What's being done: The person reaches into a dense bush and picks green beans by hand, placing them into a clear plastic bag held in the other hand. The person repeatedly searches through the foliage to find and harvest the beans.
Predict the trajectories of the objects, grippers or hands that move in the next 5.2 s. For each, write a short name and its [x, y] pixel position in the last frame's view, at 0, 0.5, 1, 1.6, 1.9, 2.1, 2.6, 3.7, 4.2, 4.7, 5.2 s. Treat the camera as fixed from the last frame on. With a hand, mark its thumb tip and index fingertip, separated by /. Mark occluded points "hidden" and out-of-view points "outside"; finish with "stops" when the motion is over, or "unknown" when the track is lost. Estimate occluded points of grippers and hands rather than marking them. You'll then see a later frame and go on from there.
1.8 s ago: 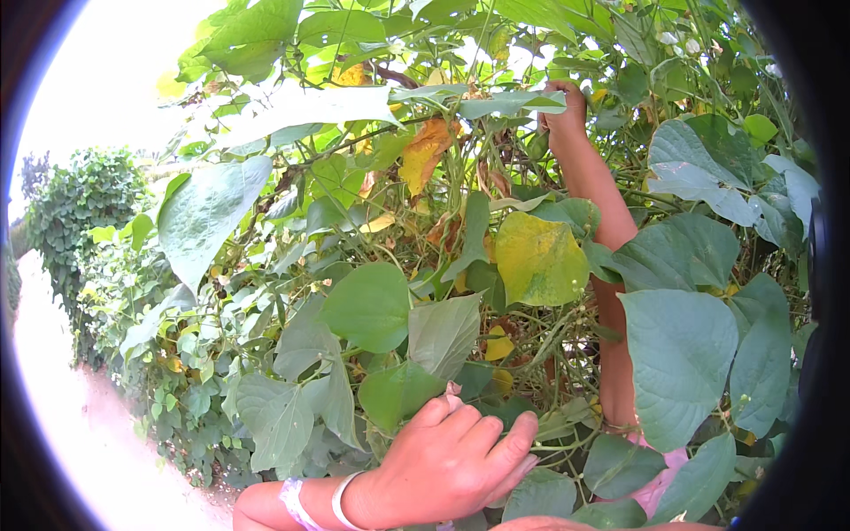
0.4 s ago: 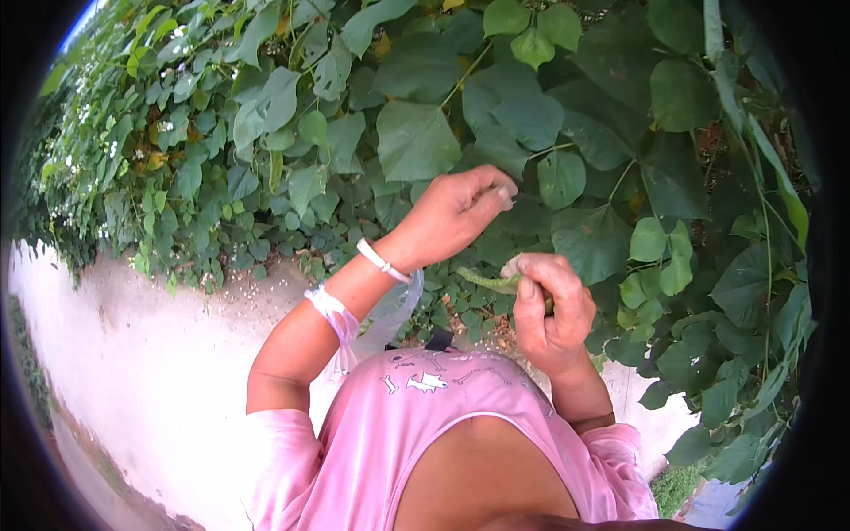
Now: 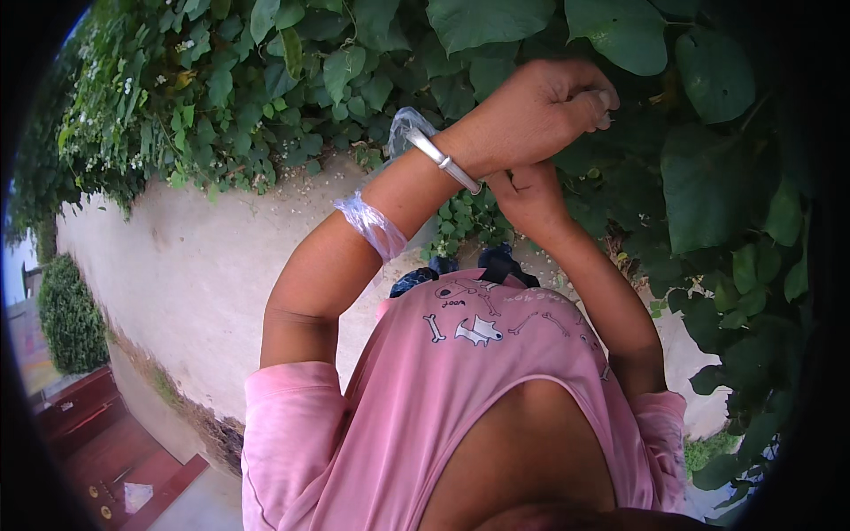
clear plastic bag: [406, 138] [482, 184] [514, 210] [449, 246] [405, 220] [382, 236] [329, 252] [360, 233] [365, 251] [376, 287] [412, 394]
left hand: [606, 108]/[612, 108] [652, 193]/[644, 188] [662, 293]/[668, 281] [629, 224]/[646, 214] [560, 197]/[577, 184] [509, 179]/[524, 169] [424, 185]/[431, 183] [447, 197]/[455, 195] [450, 195]/[463, 193] [450, 177]/[466, 171] [724, 389]/[764, 398]
right hand: [490, 160]/[486, 148] [446, 231]/[433, 212] [483, 230]/[474, 208] [557, 263]/[548, 239] [638, 227]/[629, 172] unknown

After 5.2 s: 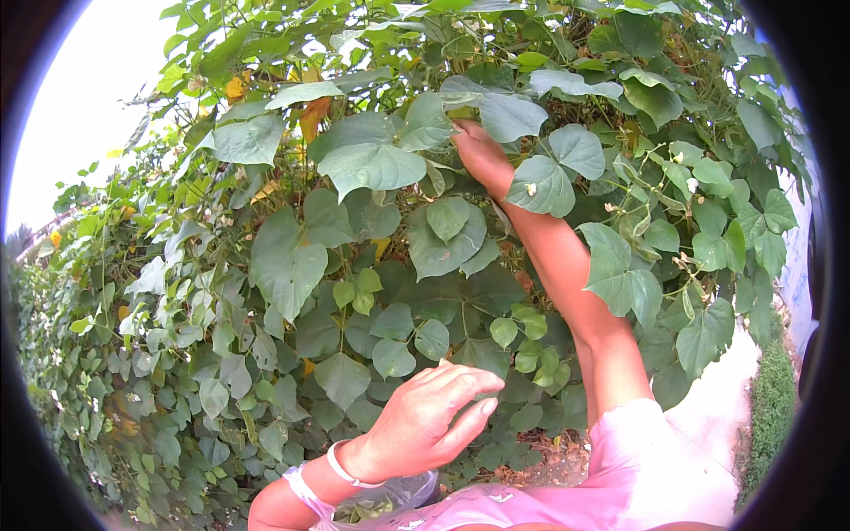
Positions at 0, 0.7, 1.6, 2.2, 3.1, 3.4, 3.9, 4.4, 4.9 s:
clear plastic bag: [385, 499] [361, 392] hidden hidden hidden hidden hidden hidden hidden
left hand: [478, 404]/[490, 383] [404, 198]/[396, 178] [405, 241]/[404, 204] [422, 238]/[419, 211] [409, 227]/[412, 203] [414, 237]/[413, 212] [411, 260]/[416, 235] [411, 270]/[404, 243] [422, 267]/[416, 233]
right hand: [437, 131]/[435, 128] [407, 81]/[408, 85] [401, 77]/[403, 79] [400, 67]/[403, 68] [393, 66]/[396, 64] [401, 67]/[405, 65] [405, 70]/[410, 66] [412, 69]/[418, 63] [402, 78]/[408, 71]

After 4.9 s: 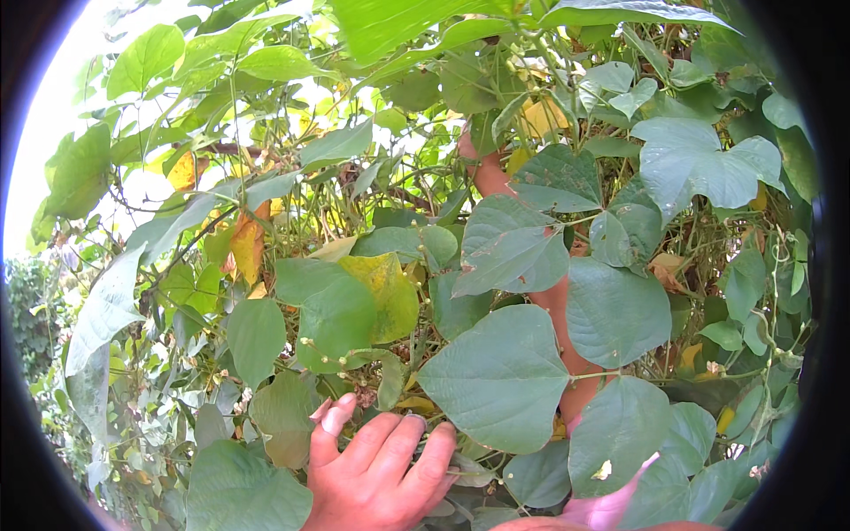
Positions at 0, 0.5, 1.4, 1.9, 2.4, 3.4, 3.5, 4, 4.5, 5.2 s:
left hand: [443, 469]/[441, 434] [457, 463]/[458, 432] [448, 466]/[449, 432] [434, 496]/[444, 473] [426, 523]/[437, 512] outside outside outside outside outside
right hand: [464, 123]/[471, 114] [463, 130]/[471, 119] [468, 121]/[478, 109] [486, 91]/[490, 77] [426, 129]/[415, 101] outside outside outside outside [714, 387]/[691, 385]

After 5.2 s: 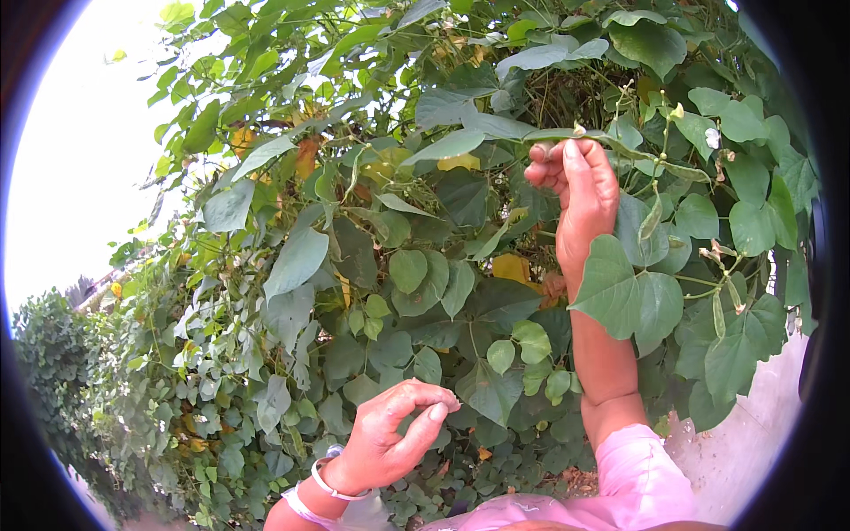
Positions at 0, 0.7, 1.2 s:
clear plastic bag: [365, 512] [400, 379] [407, 334]
left hand: [441, 412]/[449, 403] [511, 171]/[518, 148] [452, 109]/[443, 98]
right hand: [563, 152]/[546, 155] [449, 80]/[455, 81] [479, 73]/[468, 75]

